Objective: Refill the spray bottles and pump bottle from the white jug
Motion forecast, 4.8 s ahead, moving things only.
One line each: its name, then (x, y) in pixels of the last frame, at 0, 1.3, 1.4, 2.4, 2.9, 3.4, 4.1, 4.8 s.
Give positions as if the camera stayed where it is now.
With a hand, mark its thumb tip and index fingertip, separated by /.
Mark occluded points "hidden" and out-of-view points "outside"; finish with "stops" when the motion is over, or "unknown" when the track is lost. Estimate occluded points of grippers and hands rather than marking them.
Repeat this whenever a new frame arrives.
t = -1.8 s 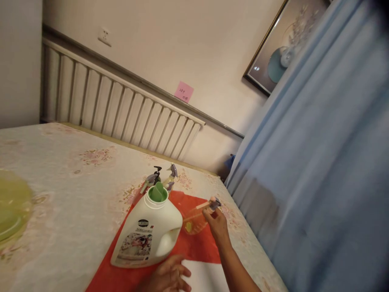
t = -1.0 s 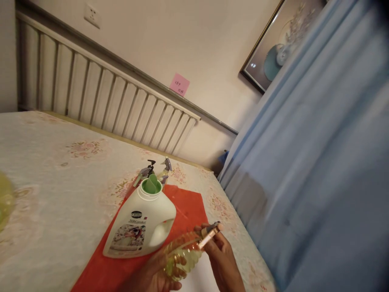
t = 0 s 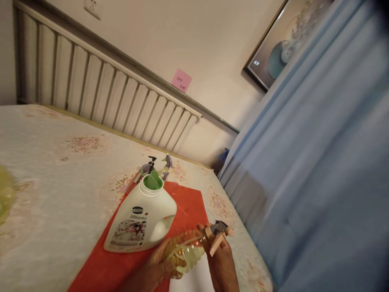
ribbed clear yellow spray bottle: (184, 251) (187, 256) (186, 257) (182, 258) (181, 259) (180, 253) (180, 246) (187, 253)
grey spray head with peach trigger: (218, 230) (221, 234) (221, 233) (220, 239) (220, 241) (216, 230) (212, 218) (220, 226)
right hand: (209, 231)/(206, 230) (208, 229)/(207, 228) (209, 231)/(206, 225) (203, 244)/(210, 222) (209, 250)/(207, 222) (234, 227)/(215, 222) (215, 224)/(212, 219) (212, 229)/(211, 228)

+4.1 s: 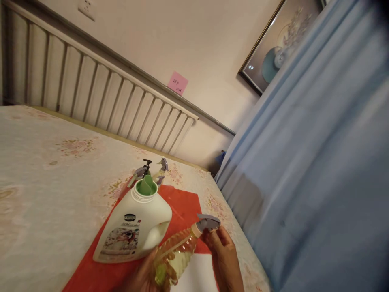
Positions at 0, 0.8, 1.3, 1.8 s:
ribbed clear yellow spray bottle: (174, 255) (182, 262) stops
grey spray head with peach trigger: (208, 223) (216, 231) (213, 228) (214, 227)
left hand: (160, 246)/(178, 254) (172, 271)/(175, 252) (167, 257)/(181, 248) (169, 263)/(177, 253)
right hand: (212, 230)/(208, 225) (208, 235)/(207, 233) (210, 241)/(208, 220) (206, 235)/(207, 235)

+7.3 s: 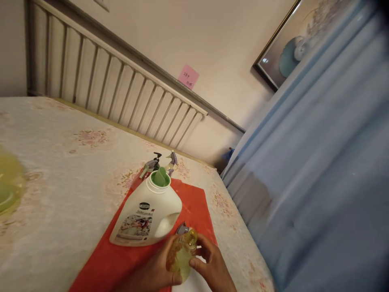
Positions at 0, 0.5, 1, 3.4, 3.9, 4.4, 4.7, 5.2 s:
white detergent jug with green spout: (148, 212) (148, 212) (148, 212) (132, 205) (137, 178) (201, 196) (223, 222) (226, 246)
ribbed clear yellow spray bottle: (182, 255) (183, 256) (182, 255) hidden (182, 263) (172, 249) (168, 234) (163, 229)
right hand: (188, 261)/(188, 234) (189, 266)/(187, 234) (189, 265)/(187, 235) (151, 211)/(152, 203) (156, 185)/(159, 178) (215, 193)/(220, 191) (233, 215)/(235, 213) (235, 243)/(237, 240)

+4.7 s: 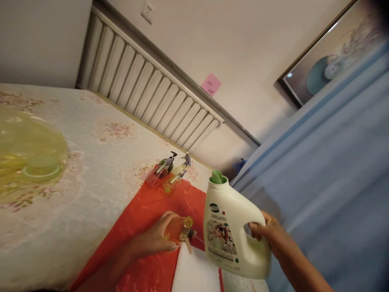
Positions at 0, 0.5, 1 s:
white detergent jug with green spout: (234, 230) (233, 254) (228, 259)
left hand: (175, 244)/(183, 220) (173, 235)/(176, 212) unknown
right hand: (247, 224)/(247, 223) (244, 253)/(245, 251) (239, 264)/(234, 252)

